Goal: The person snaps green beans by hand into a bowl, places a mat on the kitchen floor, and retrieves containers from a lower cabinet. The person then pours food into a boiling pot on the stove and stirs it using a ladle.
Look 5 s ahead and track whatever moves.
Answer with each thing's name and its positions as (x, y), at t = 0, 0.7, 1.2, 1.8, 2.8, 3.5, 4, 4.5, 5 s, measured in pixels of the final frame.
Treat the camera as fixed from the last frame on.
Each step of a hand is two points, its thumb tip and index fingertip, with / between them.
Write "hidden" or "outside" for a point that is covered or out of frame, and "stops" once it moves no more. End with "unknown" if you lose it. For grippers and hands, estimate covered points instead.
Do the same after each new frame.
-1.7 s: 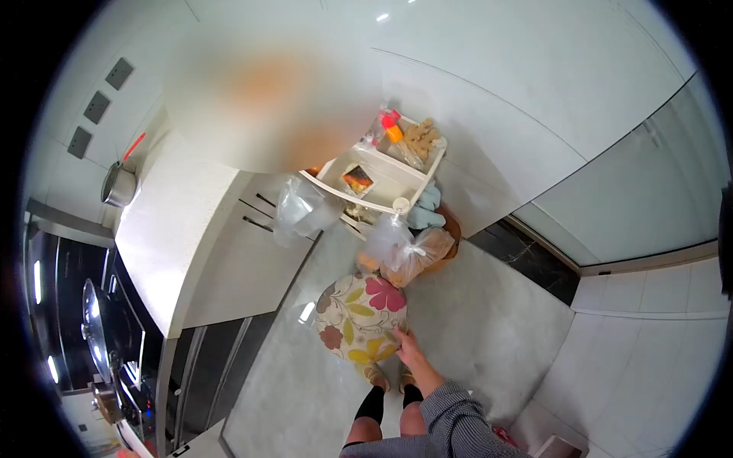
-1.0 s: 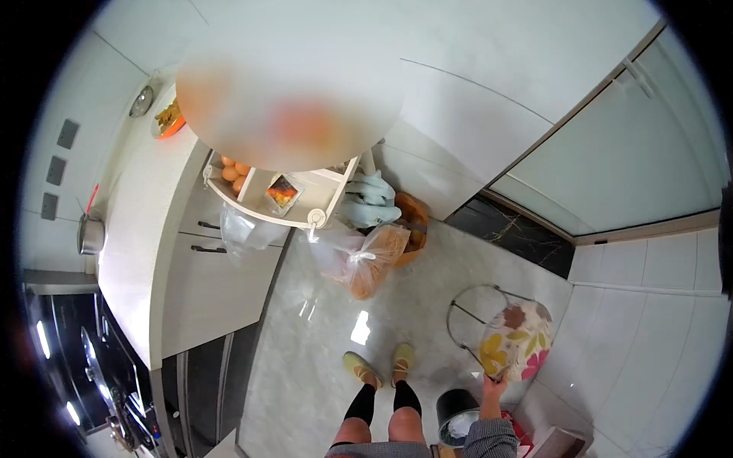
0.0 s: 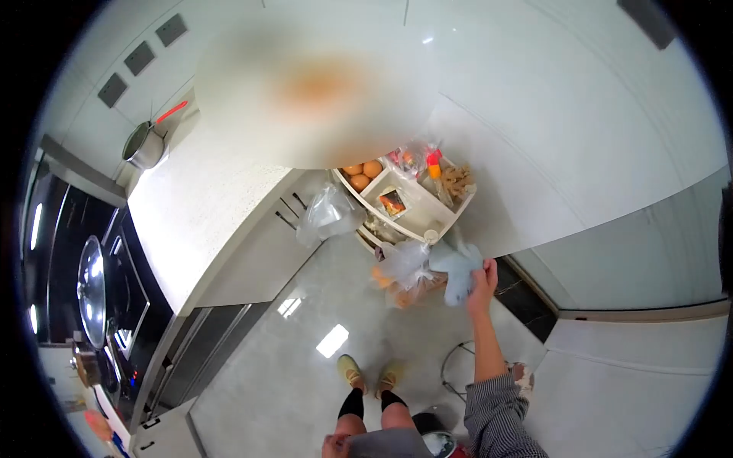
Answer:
light blue cloth mat: (458, 266) (398, 420) (321, 435) (296, 403) (279, 384) stops
left hand: (348, 442)/(346, 435) outside outside outside/(242, 456) outside outside outside (274, 457)/(270, 448) outside
right hand: (474, 274)/(480, 270) outside/(425, 454) outside (269, 382)/(266, 379) (321, 415)/(330, 413) outside (306, 455)/(314, 445) (354, 431)/(360, 423) (352, 410)/(352, 406)

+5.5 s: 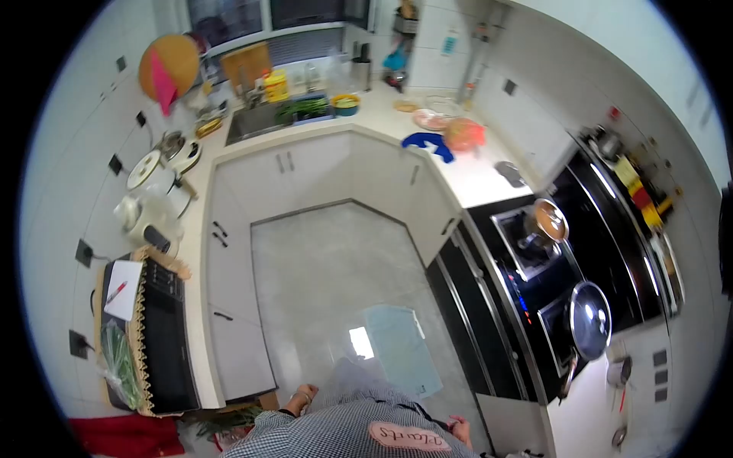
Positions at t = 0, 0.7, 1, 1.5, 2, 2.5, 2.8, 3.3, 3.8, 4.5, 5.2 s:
white cabinet door with black handle: (233, 269) (233, 269) (233, 269) (235, 269) (254, 288) stops
clear jar of peanuts: hidden hidden hidden hidden (207, 285) (207, 285) (207, 285) (207, 285) (196, 311) (203, 286) (229, 253)
left hand: (317, 390)/(315, 390) (245, 260)/(242, 257) (233, 242)/(221, 245) (256, 241)/(245, 243) (285, 236)/(286, 242) (217, 267)/(212, 282) (207, 294)/(198, 300) (211, 273)/(205, 286) (199, 302)/(200, 322) (209, 281)/(209, 302) (235, 250)/(227, 268)
right hand: (454, 424)/(449, 417) (381, 263)/(378, 266) (354, 269)/(356, 270) (349, 267)/(351, 268) (345, 252)/(346, 254) (332, 246)/(333, 247) (292, 250)/(293, 251) (281, 246)/(281, 248) (283, 247)/(284, 249) (282, 252)/(283, 254) (276, 248)/(274, 248)

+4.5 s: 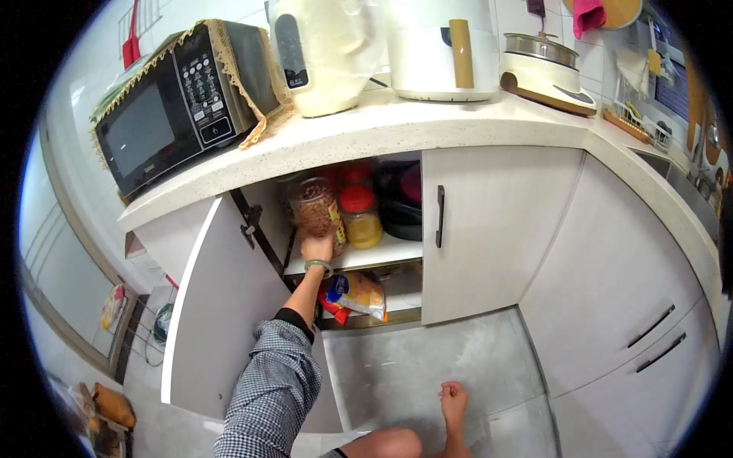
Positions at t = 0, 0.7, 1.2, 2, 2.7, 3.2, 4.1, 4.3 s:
clear jar of peanuts: (317, 213) (358, 248) (477, 356) (463, 391) (465, 396) (464, 397) (463, 392) (472, 380)
clear jar of oats: hidden (299, 201) (299, 201) (299, 201) (299, 201) (300, 204) (311, 239) (327, 263)
clear plastic jar lid: hidden (290, 179) (290, 179) (290, 179) (290, 179) (297, 187) (311, 229) (324, 239)
left hand: (338, 228)/(310, 236) (389, 271)/(343, 254) (412, 331)/(427, 316) (305, 242)/(304, 236) (463, 390)/(473, 385) (302, 189)/(288, 170) (331, 243)/(311, 207) (348, 271)/(333, 226)
right hand: (446, 385)/(442, 386) (440, 376)/(444, 371) (456, 364)/(507, 345) (447, 398)/(484, 392) (445, 398)/(482, 392) (446, 401)/(484, 395) (446, 398)/(482, 391) (449, 386)/(495, 376)

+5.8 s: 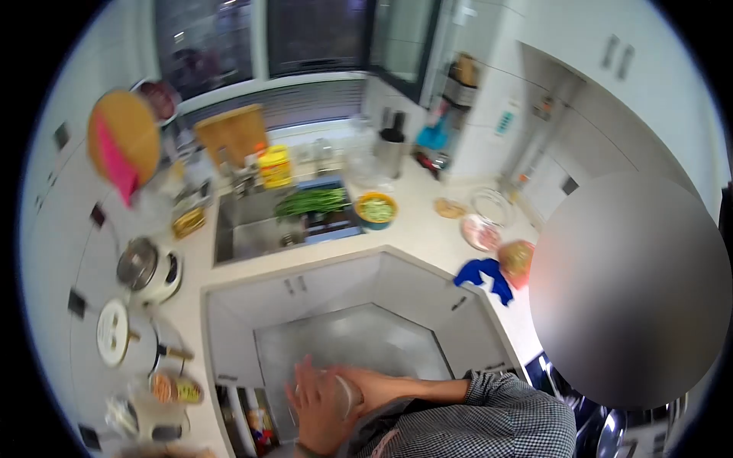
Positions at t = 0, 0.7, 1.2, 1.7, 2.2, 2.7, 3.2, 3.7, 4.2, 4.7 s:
clear jar of oats: (341, 397) (534, 341) (549, 327) (558, 324) (554, 328) stops
clear plastic jar lid: (329, 396) (547, 330) (561, 314) (575, 311) (517, 315) (523, 308) stops
steel ladle: (441, 160) (441, 160) (441, 160) (441, 160) (441, 160) (441, 160) (460, 194) (485, 247) (567, 351) (589, 377)
dark blue cloth: (484, 275) (484, 275) (484, 275) (484, 275) (484, 275) (484, 275) (484, 275) (484, 275) (486, 278) (456, 270)
left hand: (350, 402)/(327, 370) (551, 353)/(559, 329) (562, 333)/(571, 318) (575, 322)/(581, 315) (517, 306)/(513, 305) (471, 161)/(472, 162) unknown
right hand: (352, 421)/(322, 375) (539, 354)/(545, 325) (547, 335)/(565, 316) (549, 332)/(570, 320) (547, 329)/(567, 327) (536, 359)/(543, 362) unknown

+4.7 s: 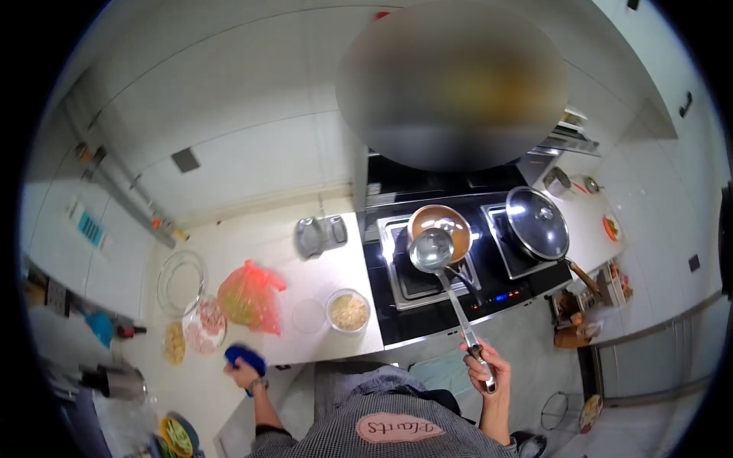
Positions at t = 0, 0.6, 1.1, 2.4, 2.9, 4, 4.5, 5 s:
steel ladle: (451, 292) (538, 260) (541, 268) (537, 272) (521, 264) (474, 248) (458, 241) (467, 246)
dark blue cloth: (244, 361) (397, 221) (450, 227) (422, 205) (351, 222) (298, 225) (292, 244) (292, 244)
small glass pot lid: (441, 232) (441, 232) (445, 234) (437, 203) (369, 194) (314, 226) stops
left hand: (237, 359)/(229, 362) (410, 222)/(398, 193) (464, 239)/(460, 228) (423, 191)/(435, 197) (349, 198)/(367, 194) (300, 221)/(283, 224) (481, 294)/(476, 301) (472, 290)/(478, 297)
right hand: (488, 352)/(467, 334) (559, 303)/(544, 287) (566, 304)/(553, 291) (558, 314)/(546, 300) (543, 303)/(530, 290) (490, 280)/(490, 266) (481, 258)/(476, 246) (490, 263)/(486, 254)

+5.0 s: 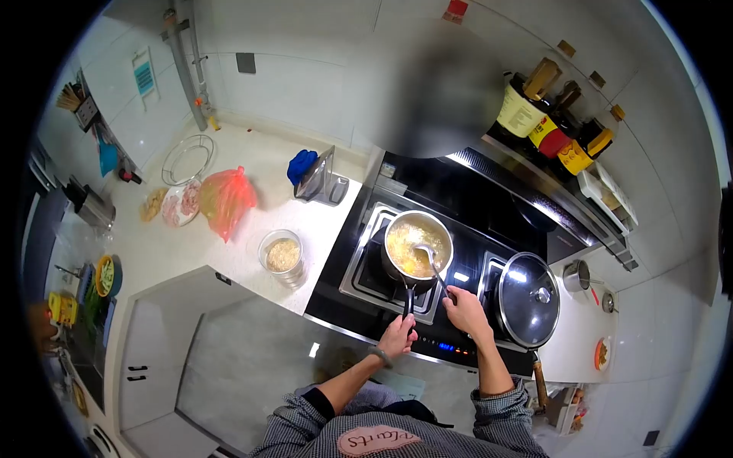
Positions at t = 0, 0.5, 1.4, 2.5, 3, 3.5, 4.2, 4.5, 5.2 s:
clear jar of oats: (283, 256) (283, 256) (283, 256) (320, 254) (364, 234) (374, 217) (377, 212) (383, 214) (388, 212)
steel ladle: (436, 271) (423, 282) (423, 282) (428, 274) (450, 271) (457, 270) stops
left hand: (410, 314)/(414, 326) (369, 346)/(379, 346) (307, 394)/(316, 394) (329, 273)/(303, 240) (378, 255)/(393, 217) (383, 241)/(410, 219) (387, 234)/(416, 218) (393, 232)/(420, 215) (396, 228)/(425, 217)
right hand: (444, 300)/(447, 289) (413, 356)/(404, 358) (390, 346)/(383, 343) (437, 316)/(444, 291) (472, 316)/(470, 294) (476, 314)/(475, 294) stops

